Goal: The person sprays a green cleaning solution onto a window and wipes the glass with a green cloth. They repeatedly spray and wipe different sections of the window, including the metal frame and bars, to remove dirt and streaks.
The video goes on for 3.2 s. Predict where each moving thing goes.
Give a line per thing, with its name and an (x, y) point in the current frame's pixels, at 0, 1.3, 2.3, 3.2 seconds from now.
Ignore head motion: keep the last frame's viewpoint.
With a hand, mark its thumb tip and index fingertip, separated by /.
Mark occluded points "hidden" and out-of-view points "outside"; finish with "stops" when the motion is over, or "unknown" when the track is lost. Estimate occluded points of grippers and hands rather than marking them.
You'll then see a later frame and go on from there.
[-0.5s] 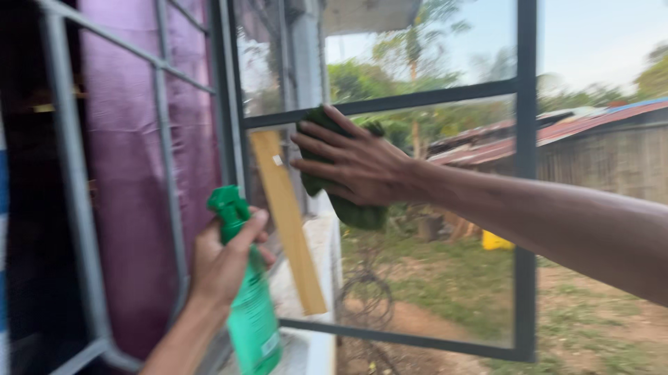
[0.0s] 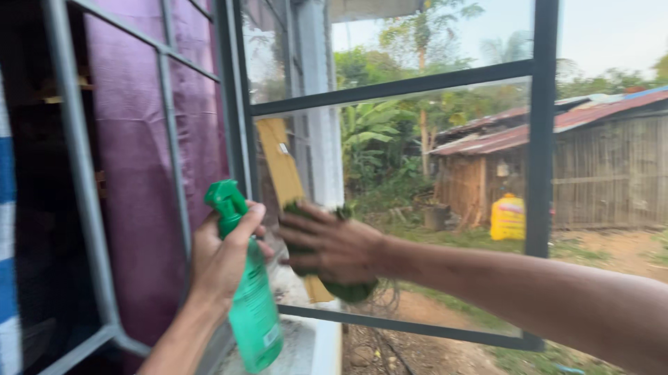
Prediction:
green spray bottle: (248, 281) (234, 300) (235, 284) (294, 268)
dark green cloth: (329, 255) (278, 155) (415, 161) (414, 156)
left hand: (258, 208)/(258, 210) (233, 219)/(241, 236) (247, 216)/(248, 237) (301, 181)/(300, 193)
right hand: (323, 270)/(281, 263) (251, 174)/(226, 136) (401, 190)/(366, 149) (393, 179)/(365, 148)

